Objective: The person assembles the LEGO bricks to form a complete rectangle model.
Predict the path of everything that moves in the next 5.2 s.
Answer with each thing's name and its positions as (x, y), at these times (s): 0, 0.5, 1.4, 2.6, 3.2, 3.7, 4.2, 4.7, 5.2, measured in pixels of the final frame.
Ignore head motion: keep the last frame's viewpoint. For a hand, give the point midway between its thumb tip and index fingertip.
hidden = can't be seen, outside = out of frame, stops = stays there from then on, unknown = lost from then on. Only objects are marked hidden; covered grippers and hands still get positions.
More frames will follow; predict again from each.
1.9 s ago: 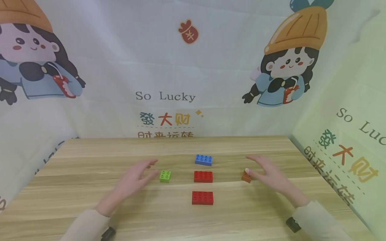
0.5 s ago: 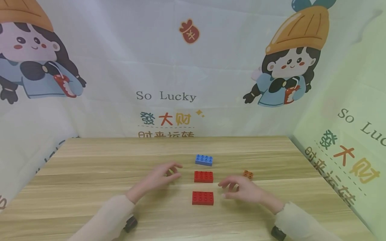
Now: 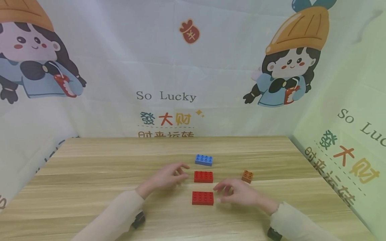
red 2x4 LEGO brick: (204, 177) (204, 177) (204, 176) (197, 180) (193, 182) stops
red 2x4 LEGO brick: (203, 198) (203, 198) (203, 198) (211, 193) (217, 186) (214, 182) stops
left hand: (185, 169) (190, 170) (192, 172) (185, 175) (181, 177) stops
right hand: (210, 189) (208, 192) (206, 192) (213, 187) (218, 180) (216, 176) (215, 176) (215, 176) (215, 172)

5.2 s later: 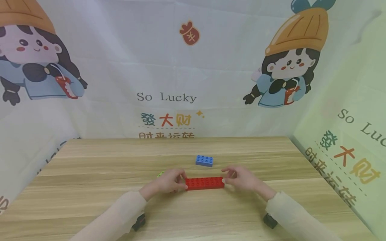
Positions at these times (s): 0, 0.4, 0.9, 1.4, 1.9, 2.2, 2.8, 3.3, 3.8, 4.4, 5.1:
blue 2x4 LEGO brick: (204, 161) (204, 161) (204, 161) (204, 161) (204, 160) (204, 160) (207, 162) (211, 164) (212, 167) (210, 174) (206, 179)
right hand: (216, 172) (213, 162) (208, 157) (205, 158) (204, 159) (204, 159) (206, 160) (210, 161) (212, 164) (210, 170) (206, 174)

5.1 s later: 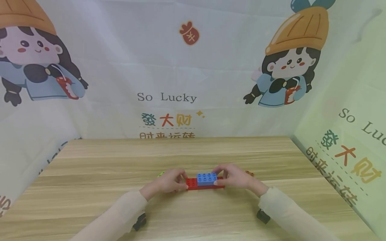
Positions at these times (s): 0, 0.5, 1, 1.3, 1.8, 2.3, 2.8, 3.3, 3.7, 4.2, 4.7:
left hand: (183, 179) (183, 179) (185, 177) (194, 172) stops
right hand: (207, 173) (206, 174) (205, 174) (205, 174) (205, 173) (205, 173) (205, 174) (205, 173) (206, 173) (220, 162) (238, 166)

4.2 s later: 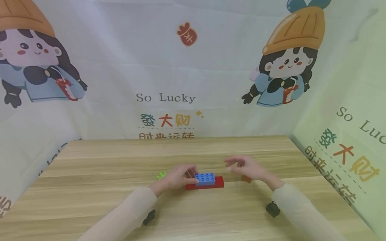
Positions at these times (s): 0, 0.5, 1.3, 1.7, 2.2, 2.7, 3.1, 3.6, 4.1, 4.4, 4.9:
orange 2x2 LEGO brick: (247, 178) (247, 178) (247, 176) (245, 176) (241, 178) (234, 179) (229, 179) (221, 178) stops
right hand: (219, 162) (237, 165) (240, 172) (239, 173) (235, 174) (228, 175) (223, 175) (215, 173) (213, 173) stops

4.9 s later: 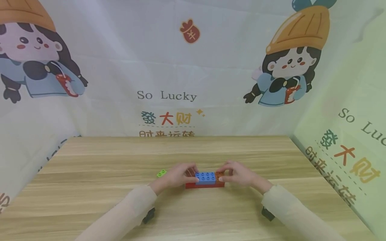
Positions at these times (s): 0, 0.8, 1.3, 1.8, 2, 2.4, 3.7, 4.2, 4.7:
left hand: (194, 173) (194, 173) (194, 173) (194, 173) (194, 174) (194, 173) (185, 167) (173, 165) (165, 169)

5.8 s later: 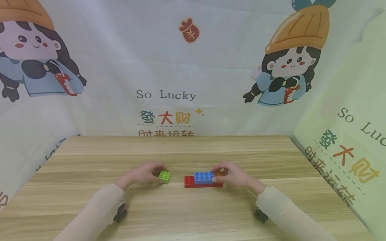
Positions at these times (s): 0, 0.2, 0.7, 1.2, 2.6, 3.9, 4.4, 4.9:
lime green 2x2 LEGO brick: (164, 177) (169, 178) (176, 178) (183, 178) (190, 177) stops
left hand: (163, 173) (166, 174) (174, 174) (181, 174) (187, 173) (187, 173) (184, 174) (188, 172)

